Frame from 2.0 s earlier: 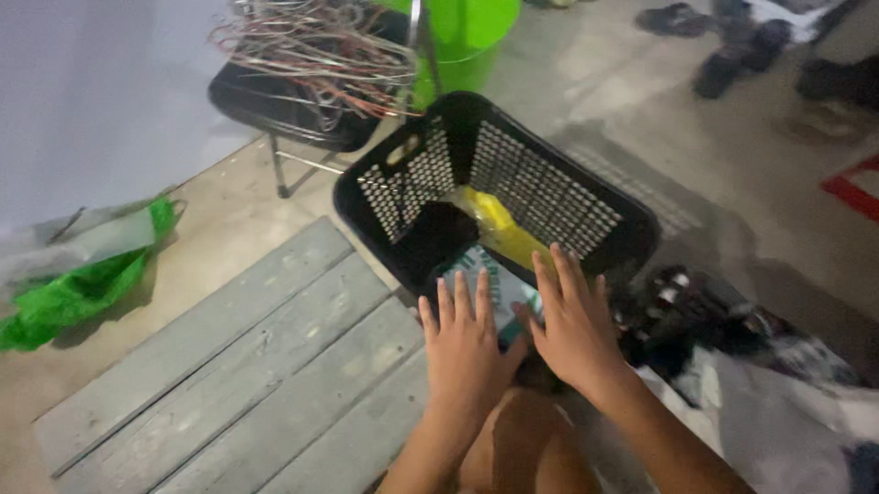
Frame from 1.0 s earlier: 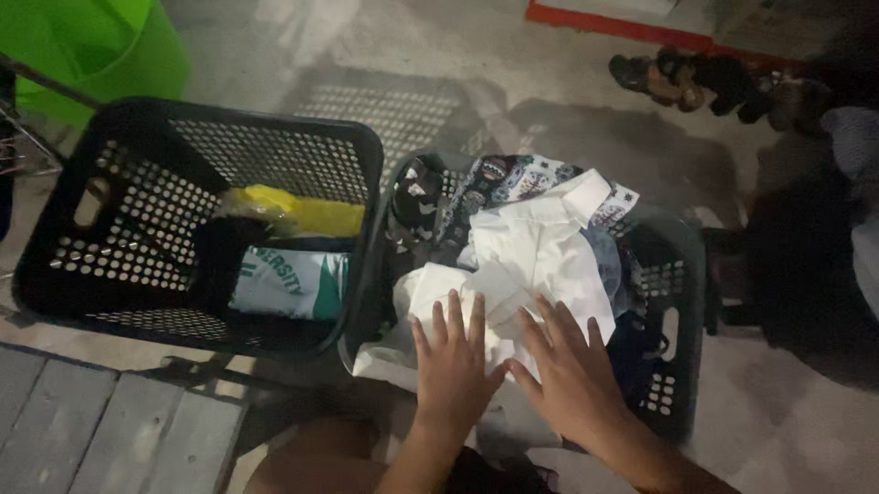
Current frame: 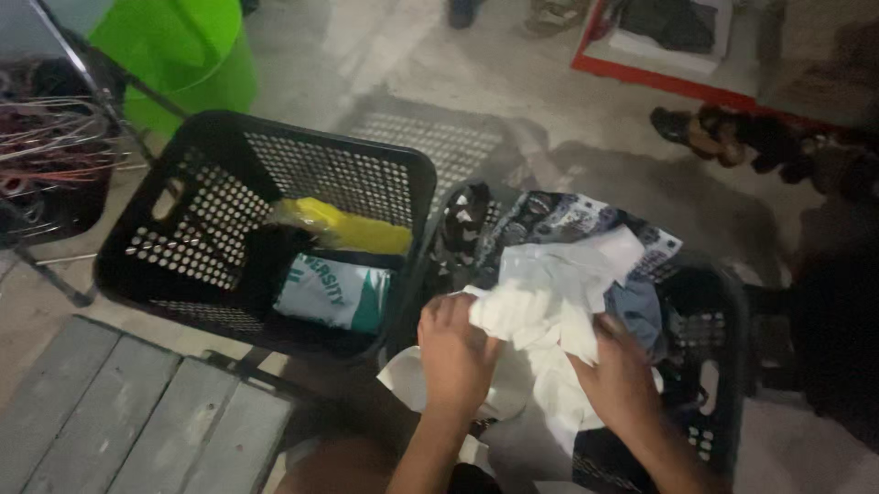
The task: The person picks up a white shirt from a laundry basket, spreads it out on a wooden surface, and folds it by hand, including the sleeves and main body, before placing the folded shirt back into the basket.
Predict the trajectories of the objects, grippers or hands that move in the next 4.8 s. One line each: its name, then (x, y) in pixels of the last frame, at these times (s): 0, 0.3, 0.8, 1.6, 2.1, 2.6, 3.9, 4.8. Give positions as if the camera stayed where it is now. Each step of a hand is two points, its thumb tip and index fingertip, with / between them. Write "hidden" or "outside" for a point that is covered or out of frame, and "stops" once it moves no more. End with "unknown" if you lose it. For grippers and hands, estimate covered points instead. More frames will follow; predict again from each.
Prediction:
white button-up shirt: (536, 322) (477, 344) outside outside outside outside outside outside
left hand: (497, 335)/(475, 295) (532, 399)/(503, 333) (164, 462)/(140, 443) outside outside outside outside outside
right hand: (569, 352)/(577, 322) (526, 363)/(524, 321) outside outside/(160, 434) (26, 448)/(36, 424) outside/(100, 430) (112, 349)/(89, 314) outside

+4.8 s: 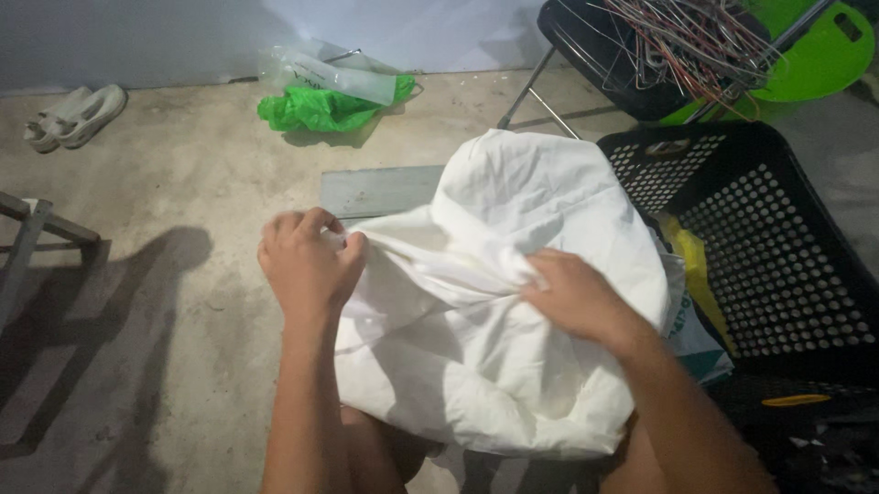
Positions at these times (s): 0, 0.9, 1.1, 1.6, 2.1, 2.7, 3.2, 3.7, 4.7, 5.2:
white button-up shirt: (501, 302) (502, 273) (498, 276) (503, 294) (596, 337) (418, 279) (477, 263) (506, 282) (463, 286) (464, 291)
left hand: (358, 236)/(332, 226) (395, 211)/(367, 174) (401, 207)/(358, 161) (425, 251)/(389, 170) (558, 312)/(547, 215) (306, 242)/(271, 195) (400, 247)/(411, 169) (405, 259)/(399, 198) (375, 269)/(344, 269) (332, 267)/(322, 269)
right hand: (526, 290)/(527, 275) (631, 182)/(633, 168) (524, 254)/(507, 220) (552, 264)/(528, 243) (698, 207)/(689, 191) (660, 198)/(672, 183) (578, 247)/(617, 181) (665, 232)/(649, 215) (546, 276)/(571, 270) (542, 309)/(537, 278)

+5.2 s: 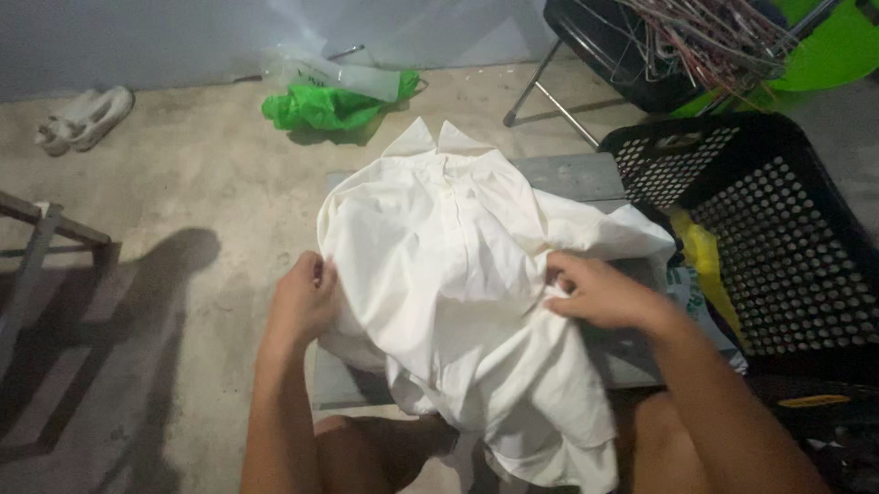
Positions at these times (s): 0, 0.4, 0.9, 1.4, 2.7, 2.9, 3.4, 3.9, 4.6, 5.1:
white button-up shirt: (467, 288) (496, 283) (510, 280) (487, 285) (482, 283) (484, 278) (489, 270) (486, 274) (491, 283) (497, 282)
left hand: (333, 263)/(323, 266) (495, 303)/(487, 275) (415, 270)/(407, 281) (305, 250)/(250, 220) (409, 387)/(397, 294) (395, 371)/(374, 288) (431, 431)/(432, 359) (443, 327)/(401, 260) (445, 313)/(407, 260) (450, 168)/(445, 144)
right hand: (546, 307)/(541, 276) (534, 288)/(559, 263) (507, 299)/(547, 249) (534, 361)/(544, 276) (473, 351)/(491, 286) (512, 300)/(522, 266) (629, 210)/(654, 191) (472, 312)/(486, 253) (498, 319)/(511, 262) (501, 281)/(523, 259)

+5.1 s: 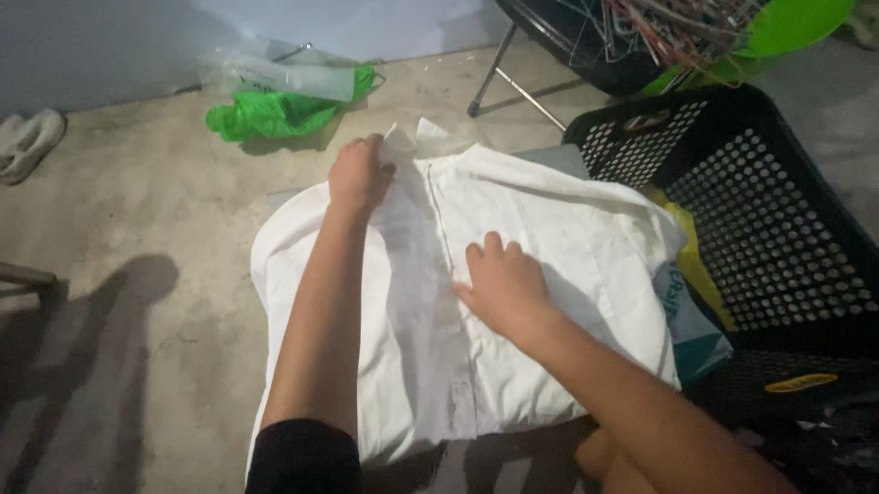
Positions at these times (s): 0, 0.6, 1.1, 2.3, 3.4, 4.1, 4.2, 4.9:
white button-up shirt: (456, 288) (451, 290) (449, 287) (456, 326) (451, 322) (452, 324) (449, 325) (438, 294)
left hand: (392, 169)/(383, 143) (406, 219)/(399, 207) (410, 219)/(405, 213) (408, 288)/(410, 287) (369, 227)/(346, 218) (363, 217)/(364, 205) (360, 217)/(360, 205) (421, 288)/(370, 231)
right hand: (458, 290)/(479, 263) (457, 263)/(473, 243) (447, 192)/(426, 162) (466, 249)/(457, 235) (485, 205)/(497, 193) (489, 194)/(493, 178) (487, 195)/(491, 166) (441, 289)/(453, 227)

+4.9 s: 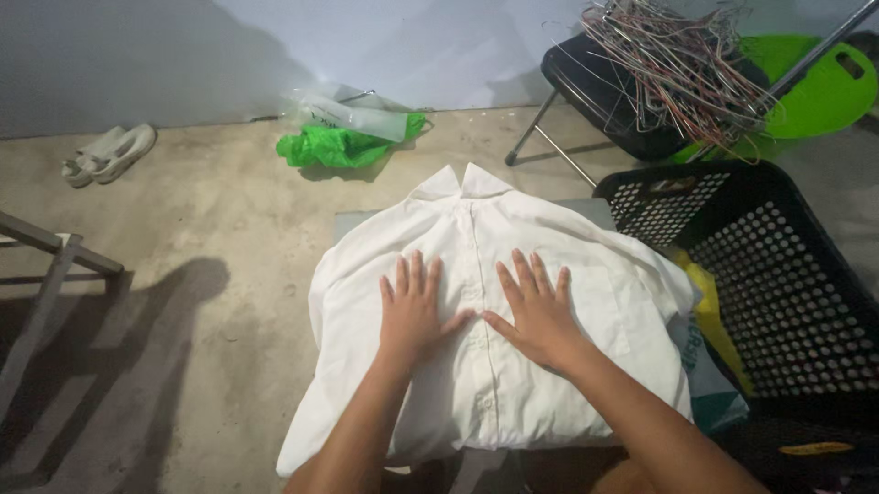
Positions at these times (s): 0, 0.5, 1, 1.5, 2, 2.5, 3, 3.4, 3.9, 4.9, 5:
left hand: (469, 315)/(431, 260) (424, 326)/(378, 273) (438, 308)/(429, 290) (491, 329)/(475, 285) (495, 329)/(477, 283) (490, 330)/(462, 276) (409, 298)/(374, 249) (450, 332)/(415, 276) (489, 349)/(455, 284) (501, 336)/(469, 282) (509, 340)/(477, 284)
right hand: (487, 319)/(503, 266) (505, 311)/(525, 258) (483, 318)/(492, 274) (475, 232)/(484, 192) (469, 239)/(479, 212) (489, 326)/(505, 278) (558, 280)/(577, 239) (505, 337)/(512, 288) (510, 321)/(522, 276) (667, 284)/(702, 274) (676, 289)/(699, 286)

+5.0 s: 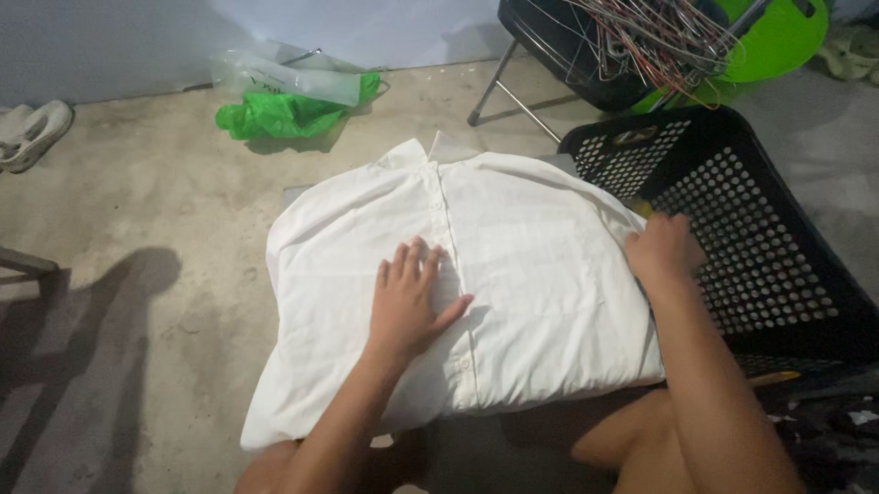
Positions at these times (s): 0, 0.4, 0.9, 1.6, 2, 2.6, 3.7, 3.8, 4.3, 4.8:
white button-up shirt: (456, 285) (464, 282) (456, 283) (449, 295) (445, 290) (436, 288) (451, 284) stops
left hand: (470, 301)/(434, 246) (486, 314)/(456, 251) (524, 307)/(517, 269) (471, 254)/(491, 252) (427, 229)/(466, 230) (424, 269)/(414, 266) (328, 244)/(273, 232) (331, 252)/(259, 255) (298, 251)/(282, 241) (258, 255)/(250, 247)
right hand: (636, 233)/(658, 228) (692, 174)/(697, 160) (626, 193)/(654, 177) (536, 301)/(542, 238) (517, 313)/(519, 287) (531, 219)/(553, 211) (562, 196)/(580, 175) (525, 207)/(544, 175) (497, 228)/(515, 184) (511, 223)/(532, 180)

